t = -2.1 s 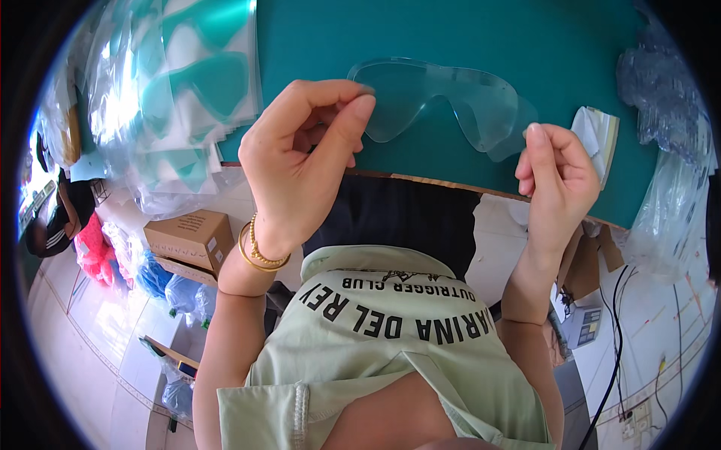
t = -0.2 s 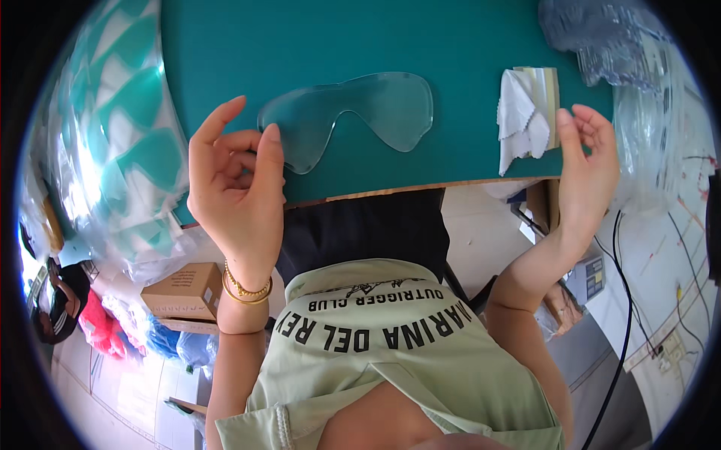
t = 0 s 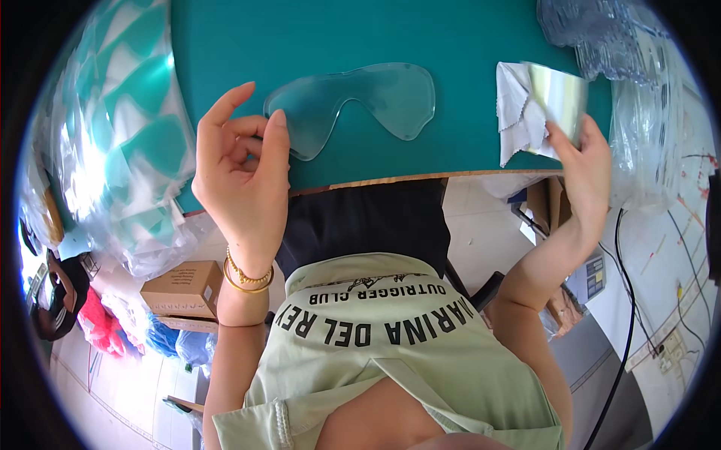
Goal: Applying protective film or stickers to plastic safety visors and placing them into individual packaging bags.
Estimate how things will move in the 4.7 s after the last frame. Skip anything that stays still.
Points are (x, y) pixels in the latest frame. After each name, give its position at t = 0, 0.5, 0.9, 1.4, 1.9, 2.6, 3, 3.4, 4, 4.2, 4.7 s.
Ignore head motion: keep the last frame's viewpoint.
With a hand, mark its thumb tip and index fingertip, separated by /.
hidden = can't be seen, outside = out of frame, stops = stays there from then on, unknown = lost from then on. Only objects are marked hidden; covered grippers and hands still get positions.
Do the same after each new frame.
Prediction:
thin transparent protective film: (342, 92) (333, 96) (337, 95) (411, 108) (337, 108) (343, 109) (398, 118) (334, 101) (309, 110) (290, 123) (274, 128)
flattened shiny tape roll: (558, 103) (427, 90) (481, 102) (467, 99) (505, 85) (460, 93) (446, 86) (454, 85) (392, 60) (326, 84) (308, 94)
left hand: (278, 119)/(251, 92) (285, 117)/(258, 89) (285, 119)/(257, 87) (408, 131)/(355, 15) (309, 116)/(247, 58) (304, 108)/(247, 56) (339, 101)/(250, 19) (275, 117)/(212, 74) (262, 137)/(229, 97) (267, 138)/(233, 96) (265, 145)/(235, 97)
right hand: (555, 121)/(564, 116) (435, 97)/(455, 77) (475, 102)/(486, 83) (459, 102)/(471, 82) (503, 84)/(505, 82) (463, 88)/(479, 75) (442, 102)/(467, 92) (463, 79)/(479, 73) (395, 55)/(417, 51) (339, 91)/(372, 80) (317, 119)/(349, 102)

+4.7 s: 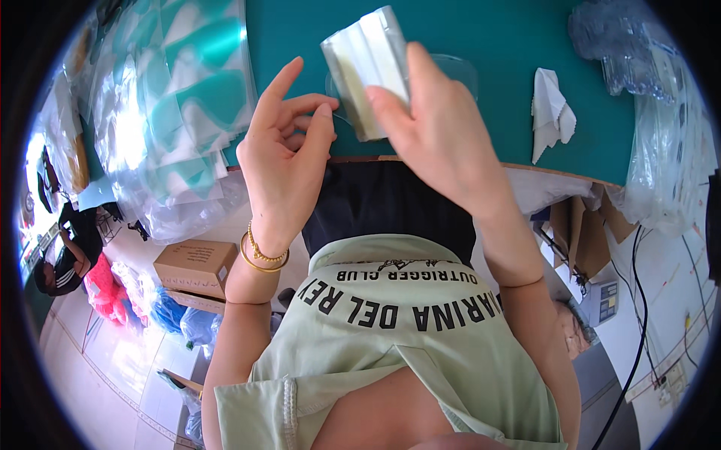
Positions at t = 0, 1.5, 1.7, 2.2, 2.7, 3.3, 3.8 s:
thin transparent protective film: (335, 96) (394, 78) stops
flattened shiny tape roll: (368, 72) (537, 54) (533, 51) (540, 67) (536, 52) stops
left hand: (323, 110)/(300, 64) outside unknown
right hand: (374, 95)/(403, 86) (553, 68)/(575, 55) (550, 66)/(564, 51) (556, 82)/(567, 69) (564, 55)/(572, 45) (456, 129)/(423, 97) (430, 162)/(468, 110)

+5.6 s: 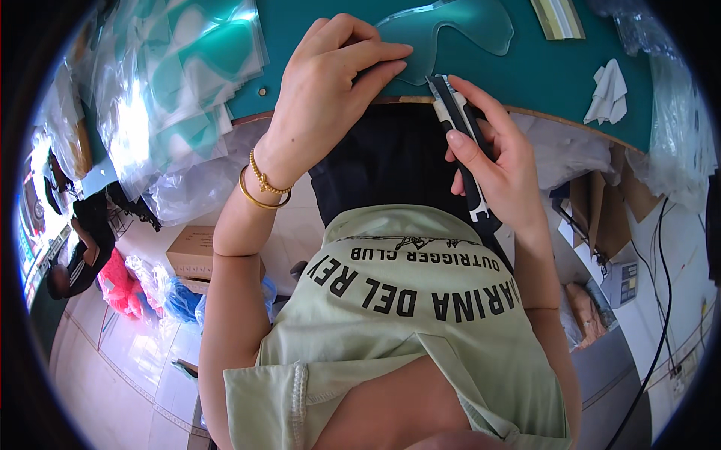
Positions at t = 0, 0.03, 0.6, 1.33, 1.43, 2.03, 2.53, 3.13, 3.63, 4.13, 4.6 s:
clear plastic visor lens: (439, 20) (440, 22) (445, 15) (389, 46) stops
thin transparent protective film: (434, 22) (434, 24) (437, 19) (434, 28) (440, 33) (433, 21) (397, 38) (390, 35) stops
left hand: (395, 69)/(403, 51) (393, 69)/(403, 51) (402, 81)/(406, 48) (420, 81)/(417, 63) (428, 86)/(424, 67) (407, 71)/(404, 54) (392, 66)/(391, 52) (389, 85)/(385, 62) (381, 94)/(396, 68) (382, 106)/(377, 90) (405, 115)/(401, 79)

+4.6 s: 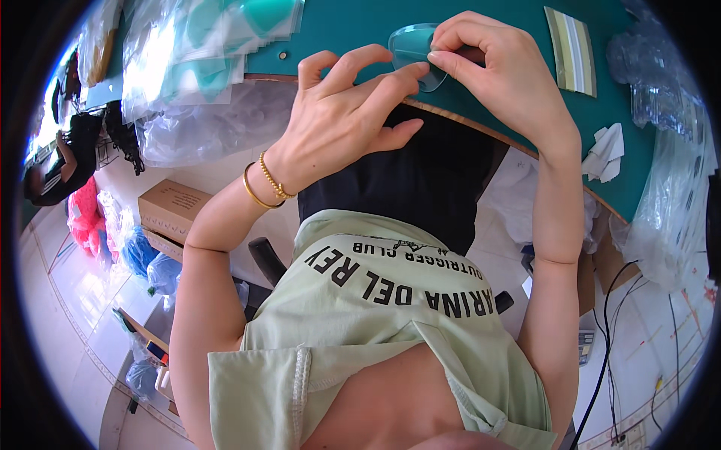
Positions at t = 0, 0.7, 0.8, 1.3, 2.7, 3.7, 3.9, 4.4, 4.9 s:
thin transparent protective film: (418, 43) (417, 42) (416, 39) (409, 23) (407, 23) (415, 41) (405, 62) (406, 61) (404, 43)
flattened shiny tape roll: (571, 52) (571, 52) (571, 52) (571, 52) (571, 52) (444, 7) (417, 19) (414, 16) (418, 1)
left hand: (410, 118)/(418, 82) (346, 83)/(331, 83) (337, 78)/(328, 75) (341, 192)/(342, 169) (368, 23)/outside (385, 52)/(392, 44) (388, 52)/(392, 45) (389, 54)/(392, 44) (376, 64)/(381, 54)
right hand: (439, 55)/(449, 53) (439, 49)/(449, 52) (437, 46)/(445, 48) (428, 29)/(436, 32) (427, 36)/(434, 32) outside (426, 6)/(482, 21) (423, 0)/(476, 15) outside/(467, 5)

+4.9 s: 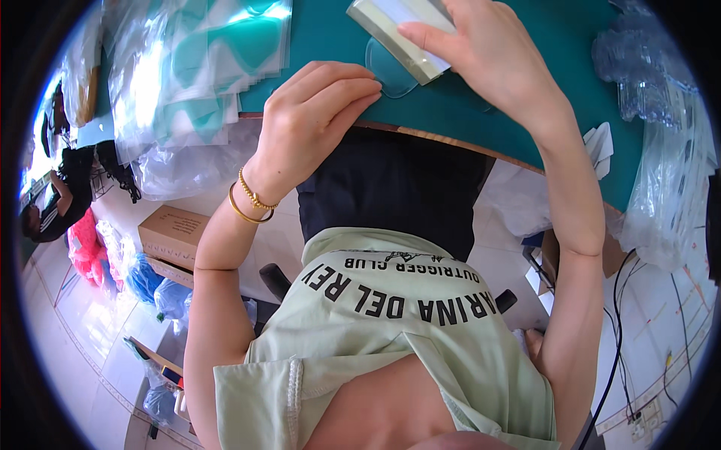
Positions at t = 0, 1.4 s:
clear plastic visor lens: (394, 72) (464, 73)
thin transparent protective film: (394, 72) (464, 73)
flattened shiny tape roll: (406, 28) (556, 72)
left hand: (368, 95)/(372, 86) (430, 63)/(431, 41)
right hand: (410, 25)/(455, 28) (627, 99)/(637, 75)

